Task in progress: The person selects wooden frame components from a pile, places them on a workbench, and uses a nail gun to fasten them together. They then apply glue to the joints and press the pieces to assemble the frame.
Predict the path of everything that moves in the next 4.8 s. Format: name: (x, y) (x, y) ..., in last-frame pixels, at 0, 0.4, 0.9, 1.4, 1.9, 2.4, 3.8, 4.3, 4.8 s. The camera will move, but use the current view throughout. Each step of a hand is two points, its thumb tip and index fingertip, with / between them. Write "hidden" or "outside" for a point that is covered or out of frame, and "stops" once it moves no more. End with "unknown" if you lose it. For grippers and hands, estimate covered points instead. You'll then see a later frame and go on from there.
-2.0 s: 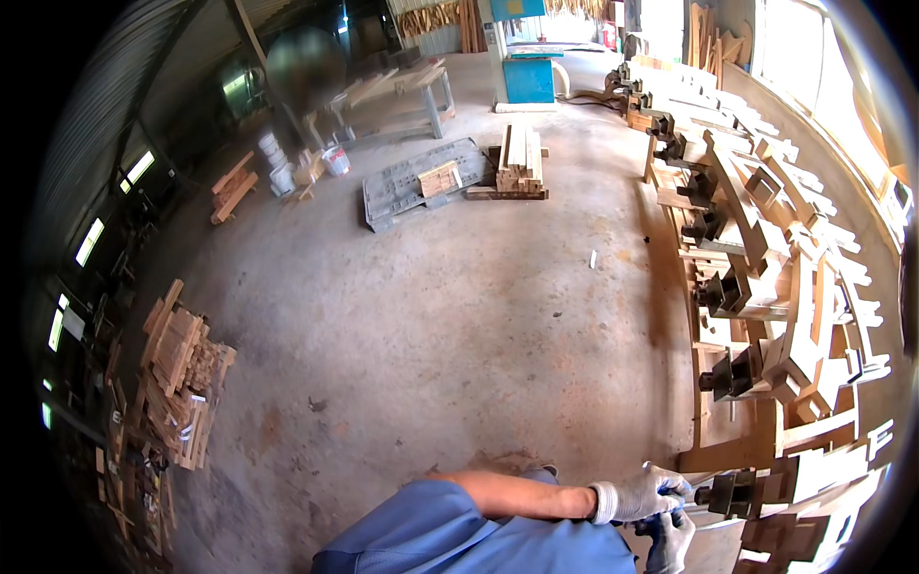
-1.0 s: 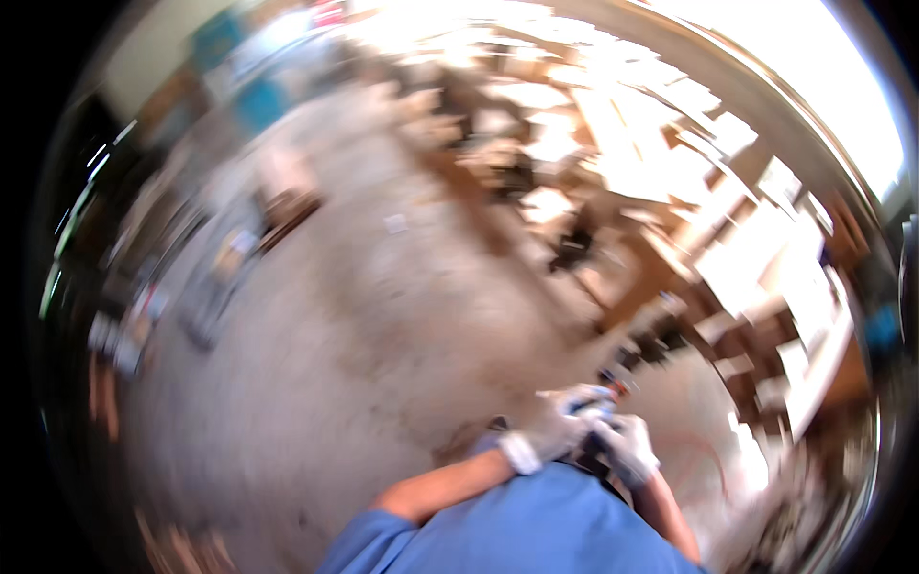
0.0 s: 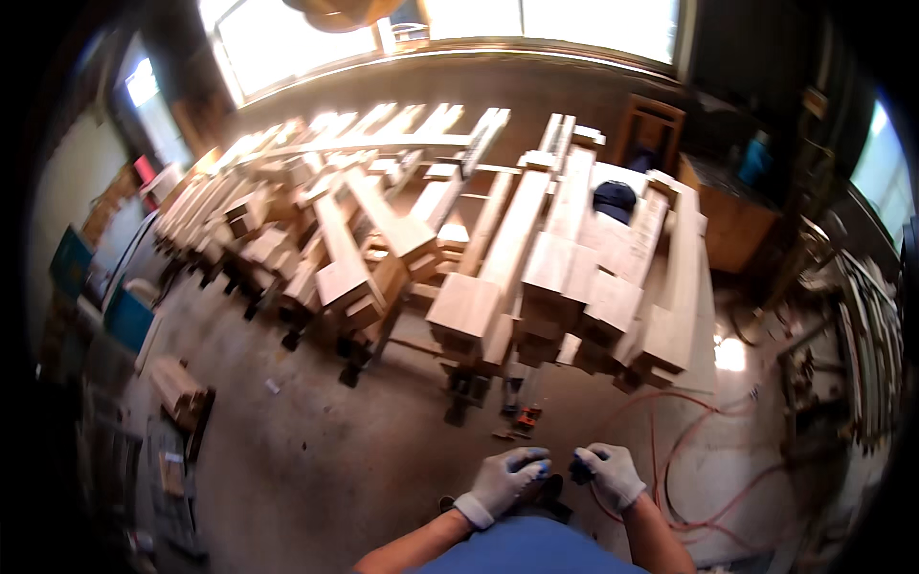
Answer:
curved wooden leg with block ends: hidden hidden (281, 177) (281, 177) (281, 177) (281, 177) (280, 176) (298, 182) (277, 150)
left hand: (540, 467)/(543, 455) (546, 459)/(542, 447) (402, 443)/(407, 434) (313, 420)/(320, 414) (267, 384)/(275, 380) (236, 346)/(244, 344) (250, 264)/(257, 248) stops
right hand: (577, 451)/(574, 463) (554, 448)/(555, 457) (400, 452)/(406, 459) (298, 424)/(304, 431) (248, 374)/(257, 384) (220, 327)/(228, 332) (273, 186)/(290, 166) (286, 193)/(308, 176) (275, 160)/(281, 139)

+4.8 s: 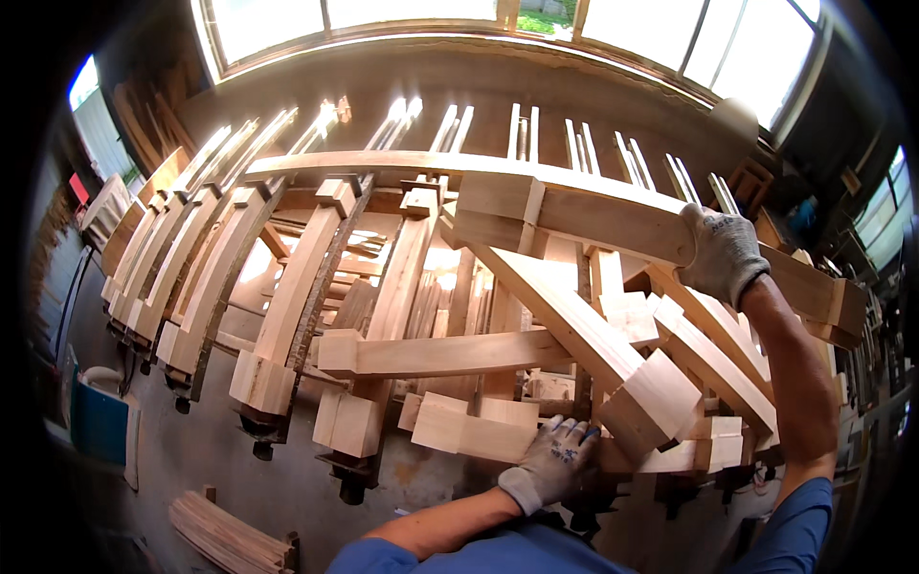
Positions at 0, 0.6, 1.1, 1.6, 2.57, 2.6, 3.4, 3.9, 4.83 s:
curved wooden leg with block ends: (661, 232) (738, 539) outside outside outside outside outside outside outside
curved wooden leg with block ends: (560, 313) (560, 313) (555, 308) (557, 313) (720, 451) (725, 470) (599, 550) (632, 570) outside
left hand: (591, 468)/(595, 427) (645, 510)/(661, 460) (522, 312)/(542, 272) (512, 296)/(554, 270) (693, 420)/(743, 404) (702, 445)/(751, 429) (588, 558)/(599, 532) outside/(627, 556) outside
right hand: (685, 268)/(694, 223) outside/(698, 550) outside outside outside outside outside outside unknown

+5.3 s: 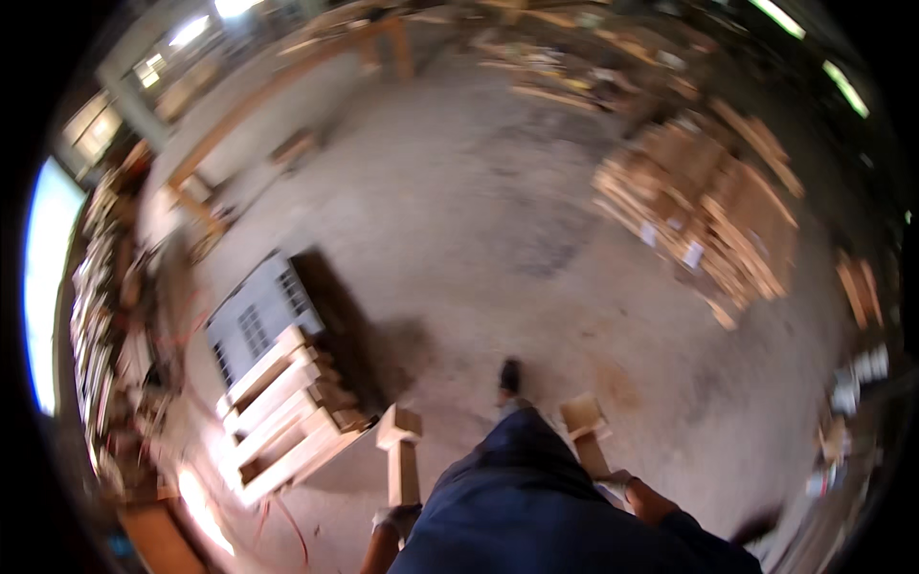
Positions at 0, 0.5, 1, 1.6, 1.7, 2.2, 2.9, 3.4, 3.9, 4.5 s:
curved wooden leg with block ends: (599, 471) (572, 301) (502, 231) (435, 165) (416, 142) (368, 122) (283, 96) (255, 96) (244, 100) (246, 101)
curved wooden leg with block ends: (404, 495) (408, 429) (353, 337) (321, 278) (318, 260) (283, 222) (223, 153) (203, 150) (190, 147) (187, 149)
left hand: (419, 509)/(420, 504) (425, 433)/(421, 439) (366, 332)/(360, 362) (336, 273)/(334, 296) (333, 260)/(334, 272) (293, 217)/(293, 237) (232, 150)/(227, 167) (210, 148)/(203, 162) (194, 151)/(186, 157) (218, 144)/(210, 143)
right hand: (587, 482)/(601, 484) (563, 311)/(580, 314) (500, 239)/(510, 242) (428, 168)/(442, 173) (406, 146)/(421, 149) (364, 125)/(376, 125) (277, 99)/(290, 94) (252, 100)/(261, 91) (247, 104)/(250, 93) (264, 95)/(274, 89)

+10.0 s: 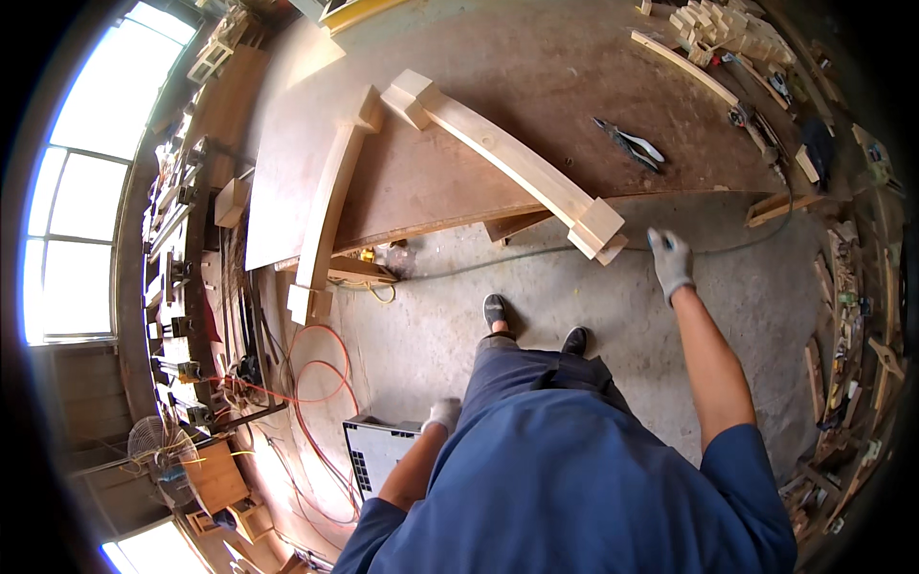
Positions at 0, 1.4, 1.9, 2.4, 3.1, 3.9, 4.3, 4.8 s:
black and white pliers: (632, 145) (632, 145) (632, 145) (632, 145) (632, 145) (624, 154) (677, 104) (671, 100)
left hand: (467, 405)/(462, 403) (529, 372)/(541, 343) (551, 368)/(561, 344) (558, 342)/(562, 313) (551, 225)/(548, 203) (581, 193)/(568, 178) (576, 194)/(566, 180) (573, 195)/(563, 181)
right hand: (650, 240)/(654, 244) (540, 358)/(548, 359) (560, 360)/(569, 367) (593, 323)/(598, 331) (639, 230)/(618, 241) (624, 185)/(635, 160) (695, 137)/(708, 128) (733, 172)/(738, 165)

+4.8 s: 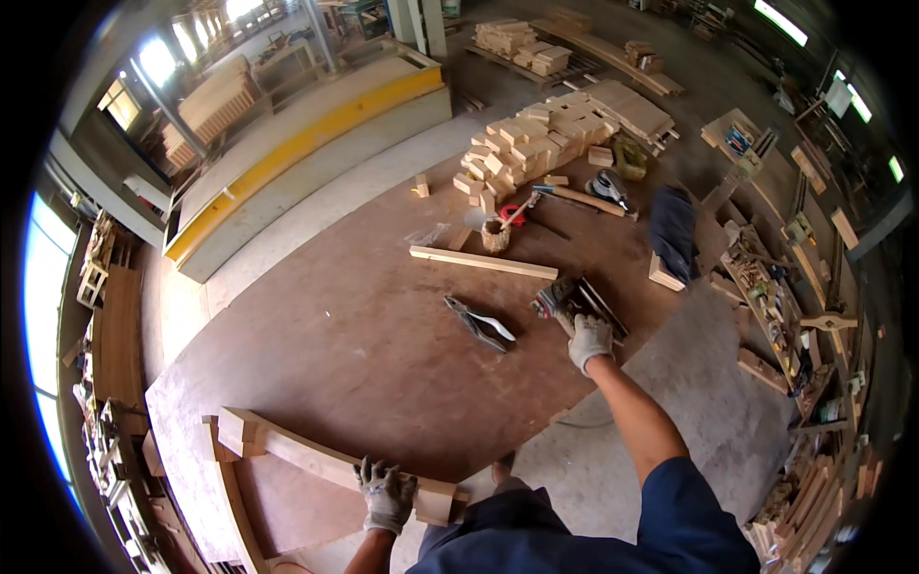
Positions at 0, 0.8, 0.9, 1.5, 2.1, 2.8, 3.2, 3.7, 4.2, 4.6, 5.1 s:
curved wooden leg with block ends: (327, 464) (329, 455) (327, 456) (337, 443) (334, 432) (353, 436) (344, 425) stops
pneumatic nail gun: (577, 309) (543, 341) (539, 341) (547, 349) stops
left hand: (413, 482)/(400, 469) (419, 474)/(404, 463) (419, 473)/(404, 462) (429, 468)/(412, 451) (417, 460)/(402, 443) (438, 480)/(412, 454) (435, 465)/(418, 439) (458, 497)/(447, 464) (406, 541)/(406, 541) (425, 538)/(425, 537) outside
right hand: (573, 338)/(578, 324) (535, 377)/(538, 351) (533, 379)/(534, 353) (519, 475)/(530, 462) (538, 523)/(543, 517) (563, 528)/(568, 530) (531, 541)/(534, 540) (546, 552)/(547, 557) (526, 517)/(531, 517) (540, 503)/(547, 502) (541, 444)/(546, 448)

